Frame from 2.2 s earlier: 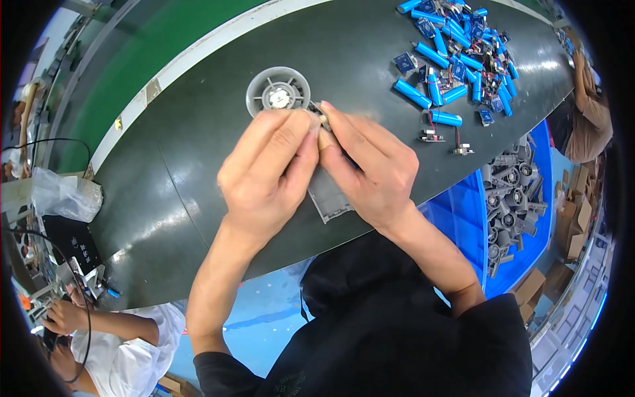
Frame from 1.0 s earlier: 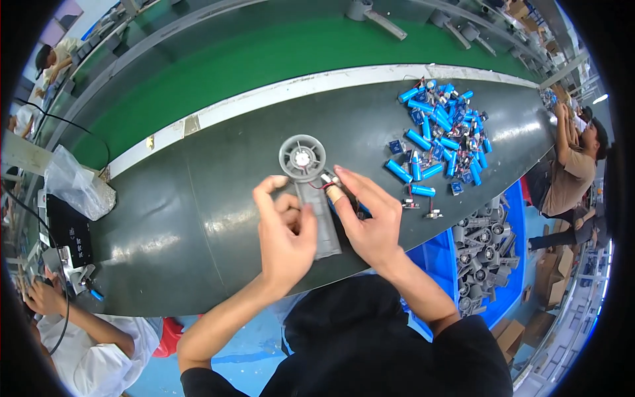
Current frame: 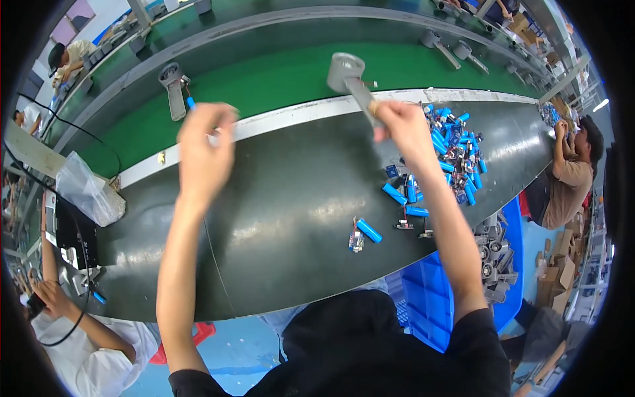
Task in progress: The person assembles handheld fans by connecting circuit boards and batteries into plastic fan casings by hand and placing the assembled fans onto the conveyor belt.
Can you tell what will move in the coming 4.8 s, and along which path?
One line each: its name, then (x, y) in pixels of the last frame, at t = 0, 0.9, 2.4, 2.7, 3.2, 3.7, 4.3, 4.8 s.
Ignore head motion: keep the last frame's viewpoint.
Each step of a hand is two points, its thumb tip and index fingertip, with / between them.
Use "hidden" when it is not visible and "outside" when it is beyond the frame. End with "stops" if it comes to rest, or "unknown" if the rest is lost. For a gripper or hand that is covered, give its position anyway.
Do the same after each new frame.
gray plastic fan casing: (354, 85) (360, 166) (353, 189) (354, 188) (354, 187) (353, 183) (348, 187) (343, 189)
blue battery with circuit board: (365, 233) (347, 232) (366, 205) (357, 204) (357, 200) (356, 197) (351, 201) (347, 201)
left hand: (230, 120)/(230, 112) (331, 236)/(334, 214) (342, 192)/(344, 171) (353, 208)/(363, 197) (350, 208)/(355, 199) (354, 206)/(362, 199) (347, 207)/(360, 196) (343, 210)/(355, 199)
right hand: (372, 105)/(366, 113) (352, 237)/(347, 220) (376, 208)/(374, 186) (367, 209)/(371, 192) (364, 211)/(369, 193) (363, 211)/(370, 192) (358, 214)/(367, 195) (357, 215)/(364, 195)

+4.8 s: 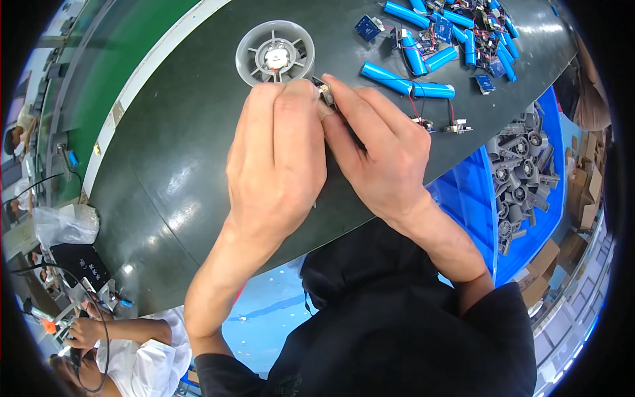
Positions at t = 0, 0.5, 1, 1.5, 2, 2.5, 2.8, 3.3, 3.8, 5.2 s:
gray plastic fan casing: (277, 79) (277, 81) (280, 80) (279, 82) (282, 84) (282, 83) (281, 87) (265, 78) (242, 105) (65, 76)
blue battery with circuit board: (324, 93) (321, 97) (319, 97) (318, 101) (319, 105) (318, 104) (317, 108) (308, 105) (296, 101) (49, 89)
left hand: (299, 112)/(307, 90) (292, 113)/(302, 89) (291, 114)/(303, 88) (289, 117)/(302, 90) (291, 118)/(302, 94) (291, 112)/(300, 92) (291, 112)/(299, 94) (301, 108)/(307, 90) (282, 120)/(226, 83) (88, 60)/(73, 65)
right hand: (327, 113)/(325, 78) (323, 116)/(318, 85) (320, 115)/(316, 86) (319, 118)/(315, 91) (321, 121)/(315, 92) (319, 122)/(313, 92) (322, 126)/(312, 95) (322, 118)/(316, 85) (335, 108)/(329, 74) outside

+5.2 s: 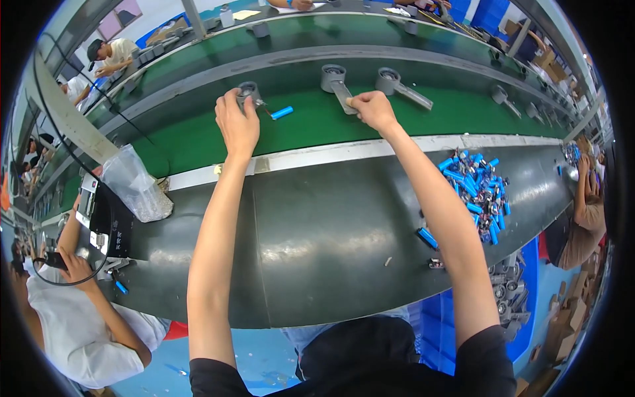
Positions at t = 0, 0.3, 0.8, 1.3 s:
gray plastic fan casing: (249, 100) (254, 117) stops
gray plastic fan casing: (338, 87) (353, 160) (379, 213) (380, 213)
left hand: (249, 98)/(236, 88) (362, 159)/(328, 121) (372, 203)/(356, 164) (373, 231)/(380, 220)
right hand: (347, 101)/(353, 104) (368, 192)/(366, 195) (431, 216)/(431, 199) (444, 208)/(443, 190)

